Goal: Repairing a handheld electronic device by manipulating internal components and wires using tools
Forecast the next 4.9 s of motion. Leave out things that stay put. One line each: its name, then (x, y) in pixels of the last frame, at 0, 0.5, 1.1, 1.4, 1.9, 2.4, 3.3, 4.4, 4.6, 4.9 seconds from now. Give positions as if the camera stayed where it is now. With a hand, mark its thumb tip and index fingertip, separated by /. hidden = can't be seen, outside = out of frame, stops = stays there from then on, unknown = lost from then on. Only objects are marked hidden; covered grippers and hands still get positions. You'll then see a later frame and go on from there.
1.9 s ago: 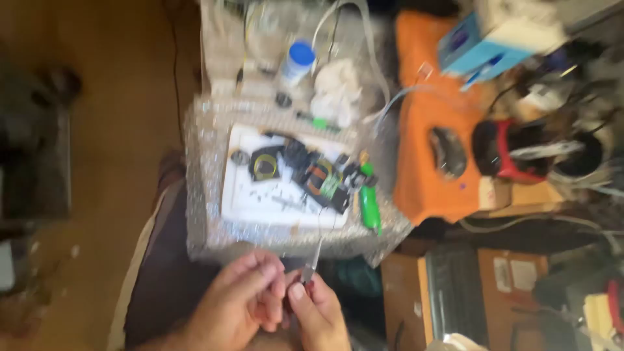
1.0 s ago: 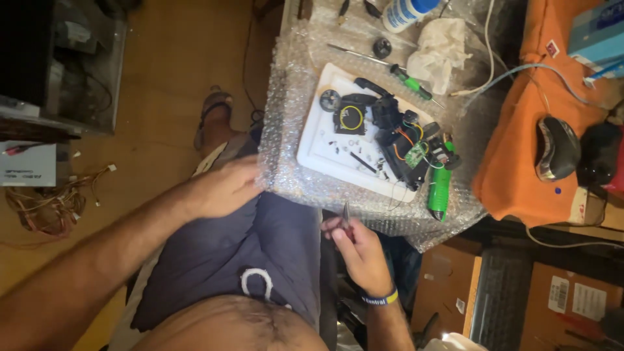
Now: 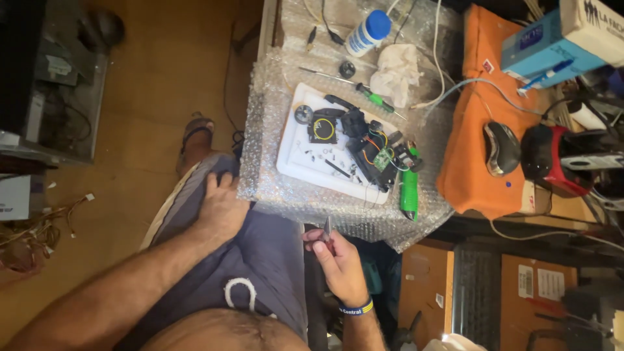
red-handled needle-nose pliers: (328, 236) (341, 273) (417, 264) (418, 254) (415, 261) (405, 261) (400, 261) (382, 257) (385, 261) (386, 268)
left hand: (244, 199)/(247, 189) (271, 258)/(276, 266) (424, 252)/(400, 270) (444, 234)/(409, 252) (427, 251)/(407, 264) (420, 252)/(403, 265) (400, 266)/(403, 248) (402, 243)/(402, 247) (396, 247)/(404, 246) (393, 255)/(402, 260)
right hand: (316, 244)/(308, 238) (331, 279)/(333, 288) (402, 275)/(395, 253) (407, 266)/(399, 242) (408, 275)/(396, 250) (394, 270)/(391, 250) (392, 264)/(393, 248) (378, 272)/(366, 281) (382, 282)/(370, 287) (384, 296)/(367, 302)

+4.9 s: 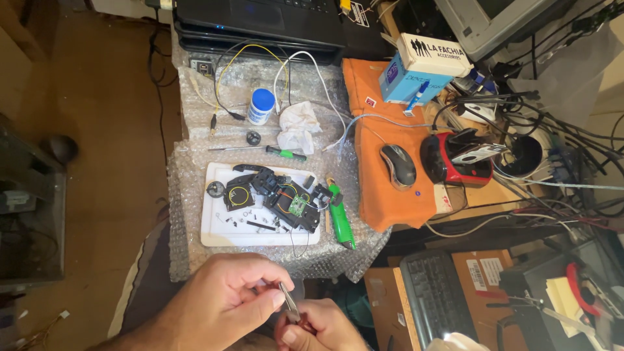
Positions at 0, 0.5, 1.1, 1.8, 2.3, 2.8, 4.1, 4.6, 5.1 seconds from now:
red-handled needle-nose pliers: (291, 306) (292, 308) (300, 300) (308, 283) (298, 214) (278, 158) (271, 172) stops
left hand: (278, 295)/(292, 296) (275, 291)/(292, 286) (270, 277)/(275, 269) (253, 241)/(244, 247) (262, 227)/(257, 232) (234, 181)/(229, 174) (266, 197)/(253, 170) (262, 184)/(254, 165) (268, 189)/(265, 172)
right hand: (283, 334)/(284, 343) (289, 335)/outside (304, 325)/(290, 343) (298, 305)/(282, 307) (276, 227)/(281, 223) (279, 154)/(273, 154) (277, 164)/(271, 167) (278, 172)/(278, 168) (276, 167)/(281, 163)

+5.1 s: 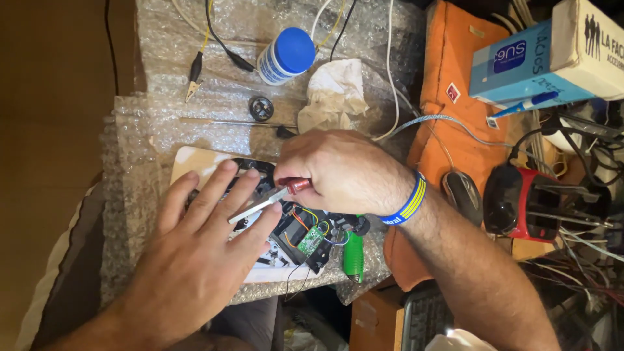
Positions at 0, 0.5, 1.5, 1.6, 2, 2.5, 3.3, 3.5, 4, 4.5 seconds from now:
red-handled needle-nose pliers: (276, 195) (277, 188) (278, 157) (277, 156) (276, 156) (266, 179) (265, 164) (271, 153) (272, 153) (281, 142)
left hand: (272, 240)/(274, 212) (264, 229)/(277, 208) (279, 211)/(274, 208) (279, 210)/(273, 207) (283, 207)/(278, 200) (280, 203)/(291, 183) (281, 196)/(281, 190) (277, 196)/(280, 188) (273, 199)/(268, 198) (274, 203)/(280, 190)
right hand: (290, 191)/(299, 188) (288, 194)/(287, 185) (291, 186)/(291, 178) (288, 188)/(295, 176) (292, 186)/(284, 172) (288, 189)/(267, 155) (291, 184)/(271, 158) (293, 179)/(276, 152) (286, 184)/(279, 145) (290, 173)/(290, 143)

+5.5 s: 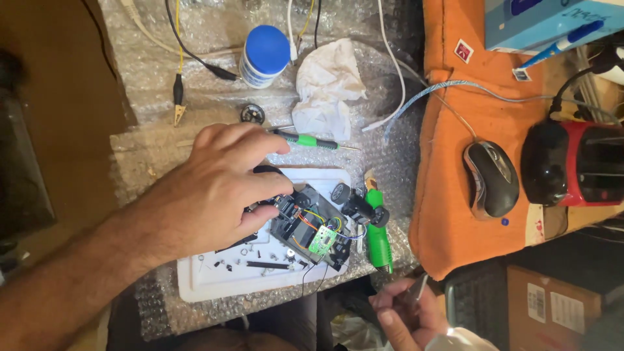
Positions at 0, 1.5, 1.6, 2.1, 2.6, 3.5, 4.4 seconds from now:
red-handled needle-nose pliers: (414, 300) (342, 340) outside outside (56, 304) (271, 189) (286, 188)
black toy car chassis with circuit board and wires: (307, 226) (302, 229) (302, 229) (302, 229) (293, 224) (290, 234) (295, 229)
small grey electric motor: (340, 193) (340, 193) (340, 193) (340, 193) (333, 200) (321, 211) (300, 205)
left hand: (274, 217)/(284, 195) outside/(219, 345) outside outside (56, 305)/(100, 299) (273, 219)/(251, 209) (270, 195)/(259, 198)
right hand: (384, 312)/(388, 293) outside/(336, 316) outside/(328, 328) outside/(281, 339) (285, 208)/(294, 193) (317, 224)/(317, 196) (285, 226)/(297, 204)

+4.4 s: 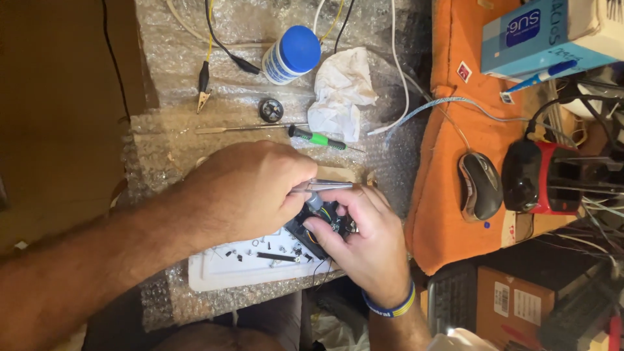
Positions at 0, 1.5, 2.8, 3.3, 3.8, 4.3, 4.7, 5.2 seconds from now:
red-handled needle-nose pliers: (312, 185) (304, 190) (292, 194) (291, 192) (290, 196) (299, 198) (298, 198) (303, 191)
black toy car chassis with circuit board and wires: (314, 224) (310, 223) (302, 218) (300, 217) (302, 220) (308, 223) stops
left hand: (297, 191)/(286, 193) (287, 189)/(282, 189) (273, 183)/(271, 184) (275, 179)/(269, 181) (276, 190)/(274, 191) (283, 192)/(288, 189) (284, 193)/(287, 190) (290, 190)/(277, 195)
right hand: (309, 220)/(322, 200) (304, 215)/(330, 199) (298, 203)/(311, 196) (294, 203)/(308, 203) (323, 201)/(319, 191) (324, 201)/(315, 191) (315, 210)/(331, 189) (313, 220)/(323, 194)

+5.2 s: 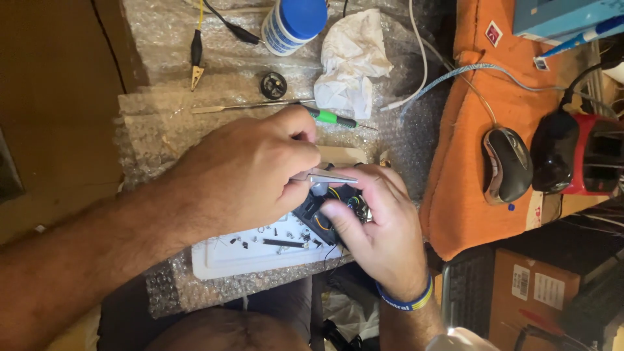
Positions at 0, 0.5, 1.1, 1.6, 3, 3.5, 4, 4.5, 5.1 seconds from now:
red-handled needle-nose pliers: (315, 175) (316, 181) (322, 191) (305, 172) (284, 182) (288, 183) (288, 184) (280, 172) (307, 169)
black toy car chassis with circuit board and wires: (320, 210) (320, 208) (316, 213) (309, 204) (299, 196) (303, 196) (312, 197) (327, 205) (334, 210)
small grey electric motor: (319, 188) (319, 195) (328, 199) (314, 185) (313, 182) (311, 180) (314, 183) stops
left hand: (300, 175)/(286, 180) (299, 180)/(291, 187) (322, 175)/(315, 188) (289, 162)/(298, 162) (283, 177)/(286, 164) (277, 178)/(299, 161) (274, 185)/(305, 150) (271, 171)/(295, 149) (297, 179)/(292, 152)
right hand: (326, 206)/(336, 178) (319, 213)/(335, 170) (334, 207)/(340, 179) (310, 195)/(325, 189) (303, 192)/(311, 198) (302, 192)/(310, 188) (305, 194)/(309, 186) (352, 180)/(343, 168) (325, 183)/(330, 163)

